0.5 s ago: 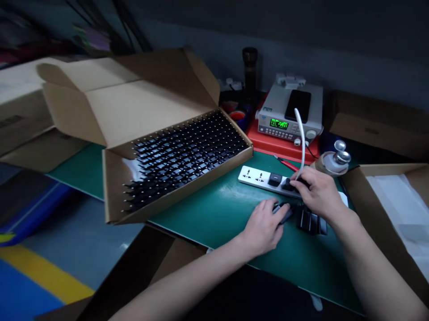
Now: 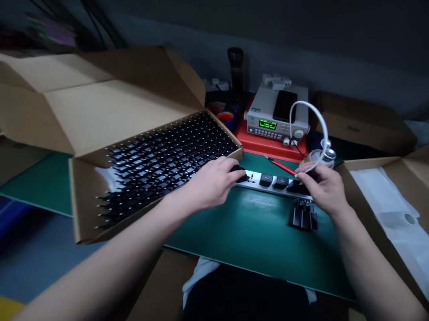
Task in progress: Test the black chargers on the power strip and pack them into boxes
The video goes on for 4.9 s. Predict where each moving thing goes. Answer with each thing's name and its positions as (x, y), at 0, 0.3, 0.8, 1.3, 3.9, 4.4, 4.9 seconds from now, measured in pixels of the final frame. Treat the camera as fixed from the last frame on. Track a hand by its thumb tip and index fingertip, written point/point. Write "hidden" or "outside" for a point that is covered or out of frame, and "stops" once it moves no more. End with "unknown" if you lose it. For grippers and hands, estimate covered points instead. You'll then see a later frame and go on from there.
white test cable: (320, 120) (305, 141) (288, 139) (289, 139) (270, 158) hidden hidden
pair of black chargers: (237, 172) (253, 177) hidden hidden (244, 174) stops
pair of black chargers: (300, 217) (300, 217) (300, 217) (300, 217) (300, 217) (290, 217) (280, 218)
left hand: (234, 181)/(246, 174) (246, 175)/(257, 177) (247, 178)/(252, 174) (245, 180)/(260, 163) (197, 179)/(195, 169) unknown
right hand: (299, 174)/(298, 175) (296, 178)/(297, 177) (281, 179)/(286, 182) (282, 180)/(283, 183) (300, 183)/(299, 182) unknown

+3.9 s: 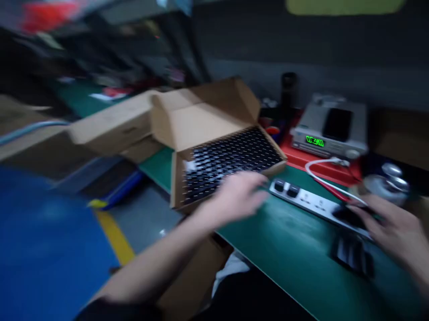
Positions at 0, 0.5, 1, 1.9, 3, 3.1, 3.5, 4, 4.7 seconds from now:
white test cable: (315, 177) hidden hidden (311, 177) (309, 179) (311, 175) (309, 175) (380, 179) (321, 184)
pair of black chargers: (346, 251) (333, 247) (321, 243) (327, 205) hidden hidden hidden (342, 210) (314, 200)
pair of black chargers: (347, 215) (347, 215) (347, 215) (347, 215) (347, 215) (347, 215) (347, 215) (347, 215) (369, 226)

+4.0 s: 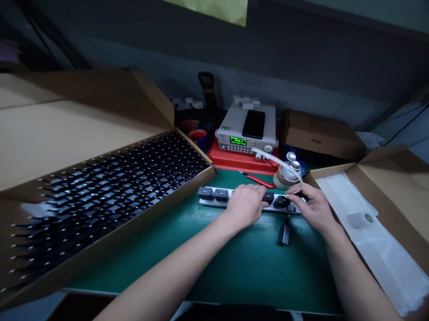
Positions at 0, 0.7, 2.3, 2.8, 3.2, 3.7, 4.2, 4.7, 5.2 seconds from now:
white test cable: (282, 164) (246, 180) hidden (246, 154) (251, 156) (252, 154) (258, 153) (266, 141) (258, 154)
pair of black chargers: (267, 197) (245, 196) (245, 196) (245, 196) (245, 196) (245, 196) hidden hidden hidden
pair of black chargers: (283, 202) (284, 203) (34, 203) hidden hidden hidden hidden hidden hidden
left hand: (265, 203)/(261, 197) (278, 211)/(280, 199) (9, 217)/(27, 201) unknown

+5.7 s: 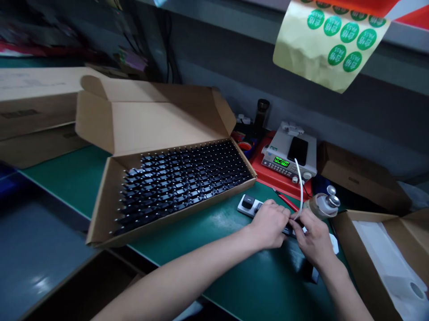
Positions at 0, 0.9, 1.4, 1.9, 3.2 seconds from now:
flat cardboard charger box: (171, 185) (171, 185) (171, 185) (171, 185) (181, 171)
white test cable: (300, 183) (270, 160) (275, 161) (268, 155) (268, 155)
pair of black chargers: (310, 272) (259, 264) (150, 173) (128, 163) hidden
left hand: (286, 237)/(286, 221) (248, 275)/(262, 254) (154, 182)/(161, 165) (124, 174)/(137, 164) (65, 130)/(89, 137)
right hand: (293, 219)/(291, 221) (247, 195)/(249, 198) (246, 199)/(250, 197) (249, 208)/(250, 194) (226, 171)/(247, 165)

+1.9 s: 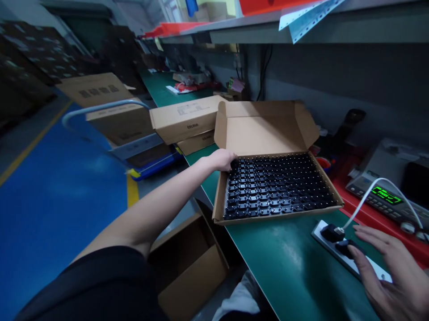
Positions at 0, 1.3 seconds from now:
left hand: (229, 171)/(236, 165) (211, 138)/(217, 143)
right hand: (353, 253)/(354, 235) (305, 188)/(326, 186)

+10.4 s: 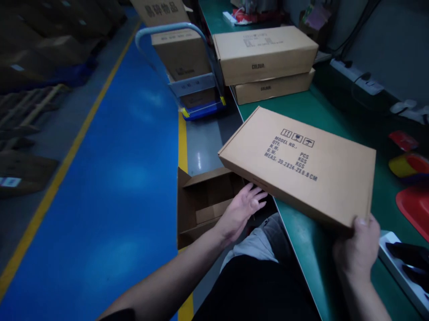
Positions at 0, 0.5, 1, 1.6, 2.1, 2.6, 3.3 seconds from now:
flat cardboard charger box: (298, 165) (284, 171) (206, 180) (183, 197) (198, 186) (204, 185) (208, 190)
left hand: (255, 197)/(257, 181) (258, 163)/(256, 160) (172, 171)/(182, 158) (190, 197)/(189, 176) (209, 192)/(215, 174) (217, 192)/(223, 173) (211, 197)/(218, 178)
right hand: (344, 227)/(355, 209) (340, 157)/(346, 157) (279, 182)/(280, 179) (273, 160)/(274, 157) stops

